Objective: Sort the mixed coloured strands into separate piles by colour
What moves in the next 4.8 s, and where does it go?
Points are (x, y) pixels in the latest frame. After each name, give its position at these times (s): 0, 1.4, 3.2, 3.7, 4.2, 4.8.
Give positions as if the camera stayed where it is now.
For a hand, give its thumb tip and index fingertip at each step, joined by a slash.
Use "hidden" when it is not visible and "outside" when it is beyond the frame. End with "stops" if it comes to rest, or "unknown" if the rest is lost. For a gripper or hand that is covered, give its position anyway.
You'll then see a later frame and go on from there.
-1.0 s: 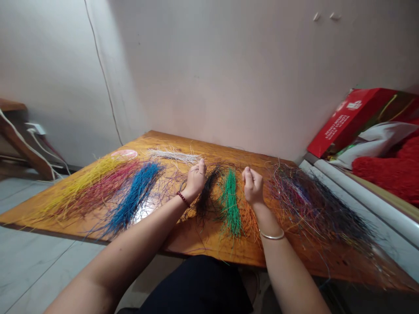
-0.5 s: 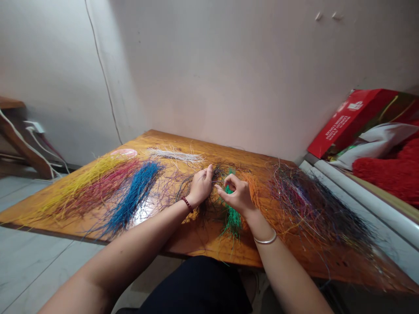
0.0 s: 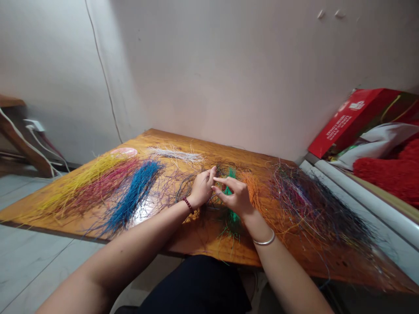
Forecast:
thin blue strand: hidden (208, 168) hidden (184, 159) stops
thin black strand: hidden (243, 164) (242, 166) (223, 175) (218, 182) (227, 173)
left hand: (216, 169)/(213, 183) (213, 160)/(209, 175) unknown
right hand: (215, 189)/(214, 180) (245, 169)/(244, 173) (244, 169)/(242, 173) (224, 178)/(223, 180) (219, 185)/(218, 185) (229, 176)/(227, 175)

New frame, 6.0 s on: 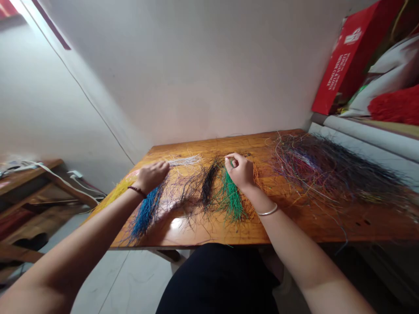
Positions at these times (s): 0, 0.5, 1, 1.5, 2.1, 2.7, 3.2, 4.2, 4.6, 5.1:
thin black strand: (226, 158) (225, 159) (225, 159) (221, 162) (225, 165) (222, 166) (210, 161) (212, 167) stops
left hand: (170, 169)/(165, 173) (167, 172)/(163, 175) (174, 184)/(171, 185) (176, 191)/(170, 194) (218, 179)/(225, 169) (223, 178)/(219, 182) (188, 162)/(194, 166) (214, 171)/(214, 172) stops
right hand: (227, 160)/(226, 160) (227, 161)/(226, 161) (227, 161)/(225, 161) (223, 165)/(222, 166) (224, 169)/(223, 168) (224, 167)/(223, 166) (229, 161)/(229, 161) (215, 166)/(213, 167) (217, 163)/(214, 164) (223, 159)/(223, 157)

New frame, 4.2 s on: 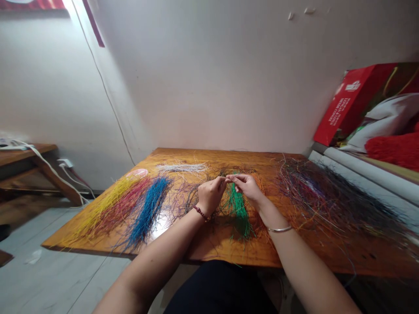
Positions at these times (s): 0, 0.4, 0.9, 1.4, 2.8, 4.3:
thin black strand: (226, 178) (228, 178) (227, 179) (227, 179) (225, 176) (217, 170)
left hand: (227, 183)/(225, 183) (228, 183)/(225, 184) (227, 182)/(225, 184) (226, 181)/(224, 183) (223, 177)/(227, 177) (214, 171)/(216, 166)
right hand: (231, 177)/(226, 178) (233, 175)/(227, 175) (238, 171)/(236, 170) (250, 167)/(249, 166) (250, 167)/(248, 165) (261, 165)/(262, 165)

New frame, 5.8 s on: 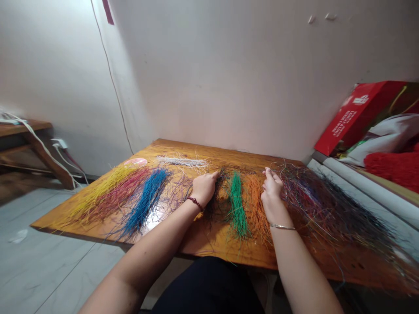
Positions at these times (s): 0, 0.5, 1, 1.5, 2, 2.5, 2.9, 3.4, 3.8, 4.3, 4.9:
thin yellow strand: hidden hidden hidden hidden (209, 166) (204, 163) (153, 147) (66, 162) (82, 177) (97, 178) (116, 180)
left hand: (216, 179)/(218, 179) (214, 180)/(219, 179) (221, 173)/(223, 177) (216, 168)/(217, 174) (210, 164)/(213, 167) (203, 160)/(207, 163) (152, 147)/(156, 145) (60, 160)/(69, 160) (74, 174)/(80, 175) unknown

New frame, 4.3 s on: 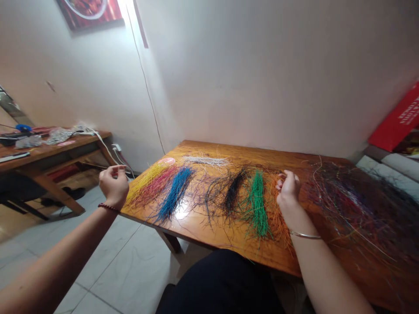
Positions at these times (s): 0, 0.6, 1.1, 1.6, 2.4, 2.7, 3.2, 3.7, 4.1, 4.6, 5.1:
thin yellow strand: (139, 174) (152, 176) (147, 176) (151, 183) (149, 177) (153, 178) (152, 170) (149, 171) (151, 181) (150, 175) hidden

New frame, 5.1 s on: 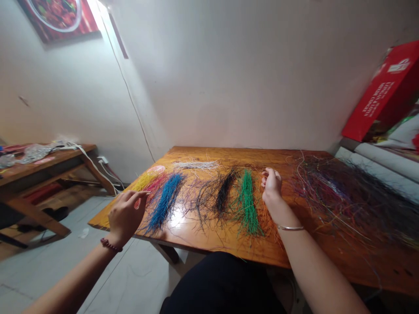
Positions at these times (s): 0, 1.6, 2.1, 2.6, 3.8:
left hand: (147, 197)/(147, 195) (162, 176)/(165, 170) unknown

